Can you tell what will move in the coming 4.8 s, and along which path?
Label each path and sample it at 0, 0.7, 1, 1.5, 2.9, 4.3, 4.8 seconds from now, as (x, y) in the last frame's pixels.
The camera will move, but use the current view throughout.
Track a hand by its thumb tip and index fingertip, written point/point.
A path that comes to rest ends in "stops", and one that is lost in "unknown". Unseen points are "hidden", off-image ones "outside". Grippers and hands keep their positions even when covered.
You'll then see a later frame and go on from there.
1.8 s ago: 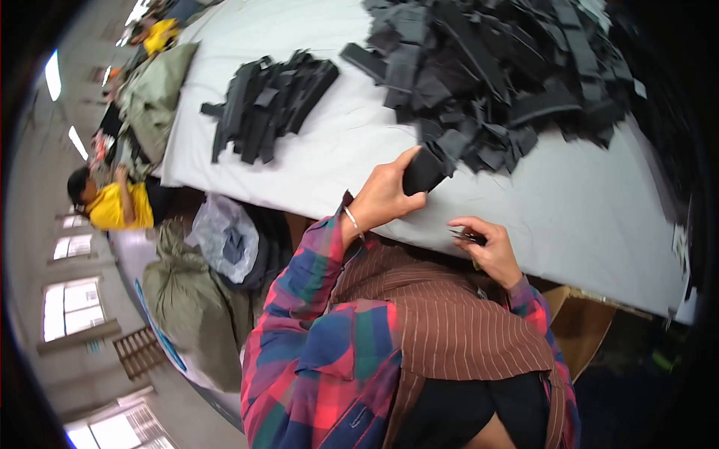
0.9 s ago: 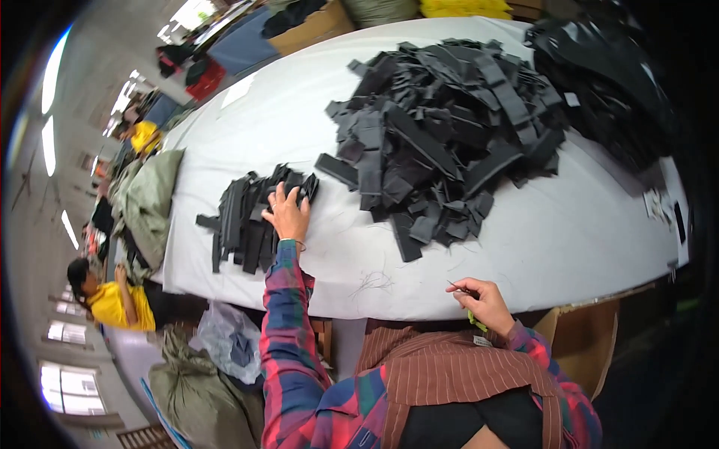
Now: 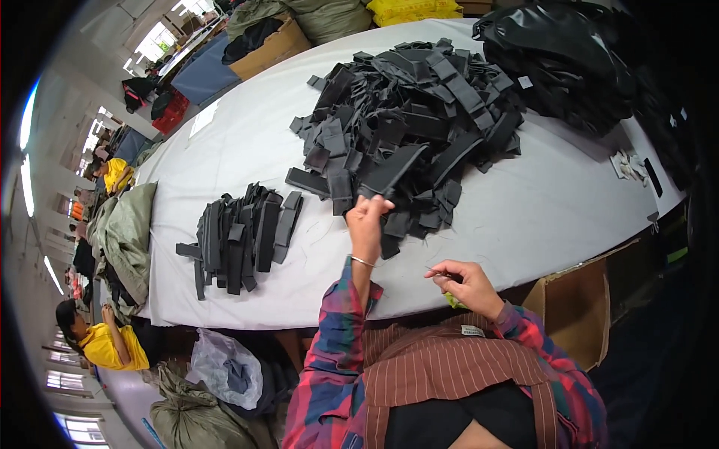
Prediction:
thread snips with neon green ribbon: (446, 275) (460, 264) (452, 265) (449, 274) (391, 267) (435, 255) (445, 219)
dark gray padded fabric strap: (308, 182) (308, 182) (308, 182) (325, 156) (338, 276) (389, 252) (391, 256)
dark gray padded fabric strap: (393, 169) (367, 275) stops
left hand: (377, 196)/(387, 204) (310, 213)/(294, 208) (332, 178)/(307, 190) (339, 162)/(344, 159) (347, 269)/(347, 263) (390, 262)/(400, 264) (376, 265)/(383, 264)
right hand: (434, 280)/(427, 278) (449, 268)/(442, 266) (442, 270)/(435, 268) (437, 278)/(429, 277) (392, 275)/(389, 262) (416, 259)/(411, 247) (450, 224)/(445, 210)

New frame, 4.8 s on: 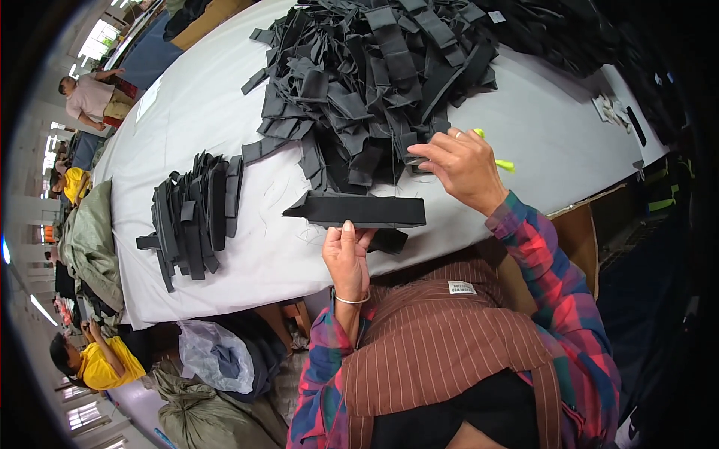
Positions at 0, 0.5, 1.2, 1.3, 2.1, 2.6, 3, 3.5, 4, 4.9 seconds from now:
thread snips with neon green ribbon: (418, 161) (408, 168) (392, 233) (390, 233) (370, 225) (368, 240) (385, 222) (393, 224) (434, 175) (381, 223)
dark gray padded fabric strap: (359, 210) (359, 214) (337, 276) (337, 277) (327, 288) (328, 290) (331, 282) (370, 273) (368, 188) (346, 223)
left hand: (344, 222)/(352, 220) (340, 225)/(347, 219) (313, 257)/(330, 253) (309, 258)/(328, 254) (293, 268)/(325, 267) (295, 270)/(327, 271) (320, 283)/(332, 271) (369, 270)/(369, 255) (384, 253)/(373, 220) (358, 255)/(364, 235)
right hand: (424, 165)/(417, 150) (412, 171)/(409, 162) (388, 251)/(382, 229) (386, 248)/(379, 229) (366, 232)/(363, 225) (369, 243)/(366, 234) (375, 231)/(372, 226) (378, 234)/(369, 223) (418, 184)/(414, 174) (385, 232)/(379, 214)

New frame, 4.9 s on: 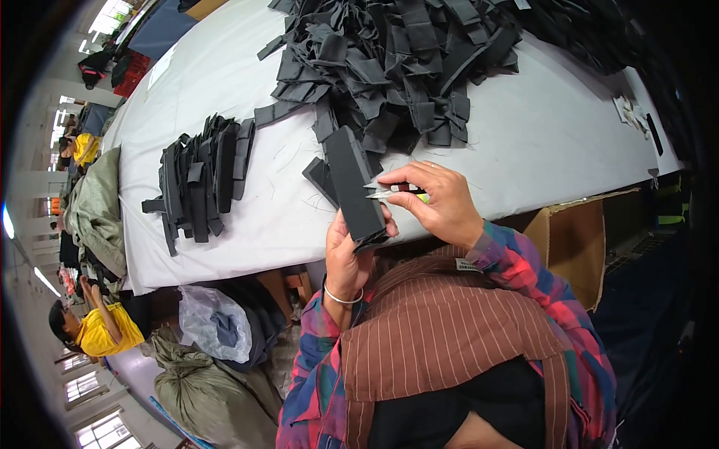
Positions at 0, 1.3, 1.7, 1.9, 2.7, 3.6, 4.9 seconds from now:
thread snips with neon green ribbon: (392, 190) (406, 175) (405, 160) (408, 163) (396, 167) (383, 224) (413, 160)
dark gray padded fabric strap: (355, 186) (369, 198) (371, 203) (372, 205) (381, 206) (348, 204) (372, 213)
left hand: (366, 221)/(373, 202) (379, 232)/(386, 215) (383, 242)/(387, 217) (382, 244)/(386, 218) (383, 245)/(390, 234) (372, 235)/(371, 221) (363, 242)/(363, 225)
right hand: (396, 199)/(390, 180) (396, 181)/(399, 166) (398, 165)/(401, 153) (401, 165)/(403, 156) (390, 174)/(391, 163) (381, 238)/(365, 212) (391, 178)/(405, 185)

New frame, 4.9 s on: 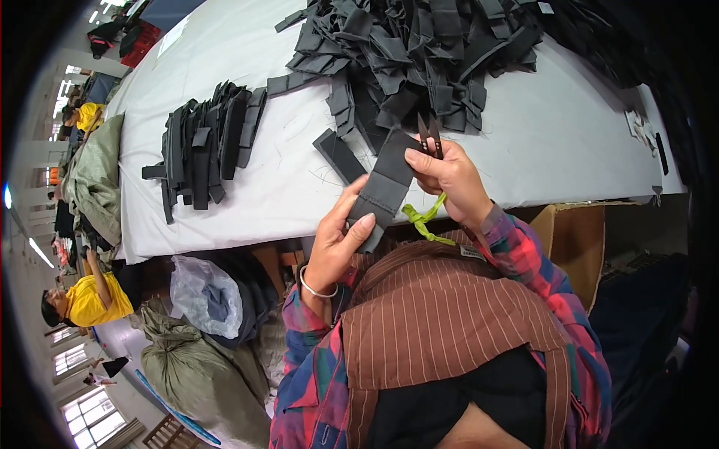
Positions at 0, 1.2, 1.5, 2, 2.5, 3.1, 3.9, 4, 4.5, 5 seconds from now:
thread snips with neon green ribbon: (430, 137) (400, 194) (395, 194) (418, 179) (397, 188) (411, 162) (397, 186) (395, 191) (387, 184) (409, 162)
dark gray padded fabric strap: (384, 186) (385, 189) (386, 192) (362, 181) (376, 190) (351, 178) (362, 173) (360, 172) (364, 165) (362, 161)
left hand: (372, 215)/(372, 198) (373, 208)/(373, 197) (378, 210)/(377, 200) (361, 205)/(352, 205) (373, 220)/(362, 217) (364, 212)/(352, 218) (362, 215)/(357, 214) (361, 216)/(357, 214) (366, 221)/(365, 216) (362, 216)/(361, 214)
right hand: (407, 153)/(420, 161) (400, 200)/(403, 184) (399, 199)/(401, 184) (408, 192)/(411, 170) (375, 205)/(378, 205) (395, 173)/(396, 158) (393, 195)/(394, 179) (392, 198)/(392, 184) (390, 192)/(384, 179) (405, 172)/(400, 151)

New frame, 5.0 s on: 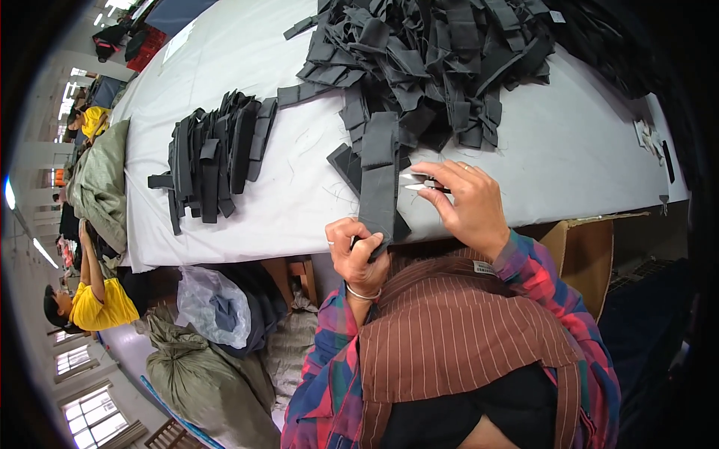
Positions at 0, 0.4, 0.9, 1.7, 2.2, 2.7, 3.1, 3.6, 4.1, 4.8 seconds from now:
thread snips with neon green ribbon: (427, 183) (417, 205) (417, 207) (426, 211) (427, 210) (430, 207) (410, 211) (427, 198) (402, 229) (419, 226)
dark gray padded fabric strap: (379, 180) (390, 184) (399, 186) (391, 188) (389, 187) (392, 187) (400, 192) (387, 188) (368, 197) (401, 235)
left hand: (378, 236)/(378, 235) (379, 231)/(376, 237) (386, 237)/(383, 238) (382, 238)/(379, 238) (378, 233)/(376, 240) (383, 240)/(381, 241) (394, 246)/(389, 243) (364, 230)/(359, 232) (378, 227)/(369, 206) (386, 223)/(363, 191)
right hand: (422, 193)/(418, 171) (421, 211)/(417, 199) (417, 212)/(412, 201) (427, 218)/(428, 206) (425, 218)/(425, 205) (424, 215)/(427, 205) (408, 214)/(415, 206) (413, 203)/(413, 195) (400, 249)/(390, 221) (412, 230)/(405, 221)

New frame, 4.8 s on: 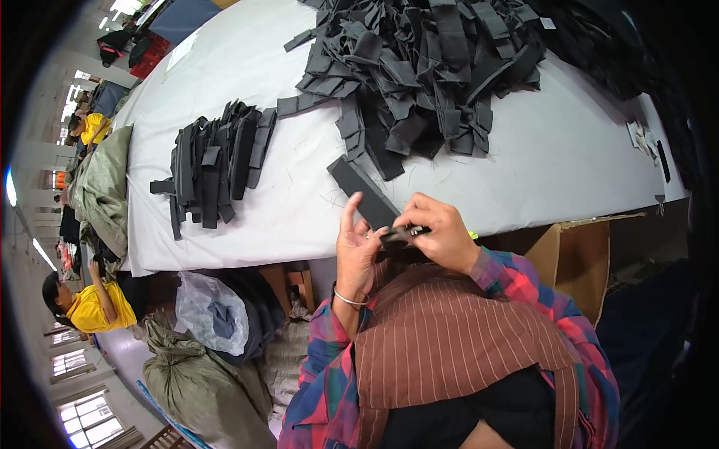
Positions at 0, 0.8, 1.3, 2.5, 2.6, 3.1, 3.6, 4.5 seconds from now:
thread snips with neon green ribbon: (412, 230) (428, 234) (423, 230) (443, 226) (436, 234) (438, 204) (415, 179) (394, 195)
dark gray padded fabric strap: (395, 239) (375, 208) (373, 210) (375, 214) (375, 216) (403, 244) (402, 236) (396, 234)
left hand: (380, 227)/(358, 198) (387, 224)/(376, 203) (386, 226)/(375, 203) (379, 227)/(369, 204) (377, 228)/(369, 203) (373, 233)/(377, 198) (386, 206)/(390, 194) (376, 199)/(371, 209)
right hand: (406, 233)/(398, 224) (425, 237)/(424, 222) (422, 239)/(425, 229) (426, 240)/(426, 225) (421, 246)/(412, 231) (410, 207)/(417, 202) (403, 187)/(405, 179) (397, 198)/(400, 191)

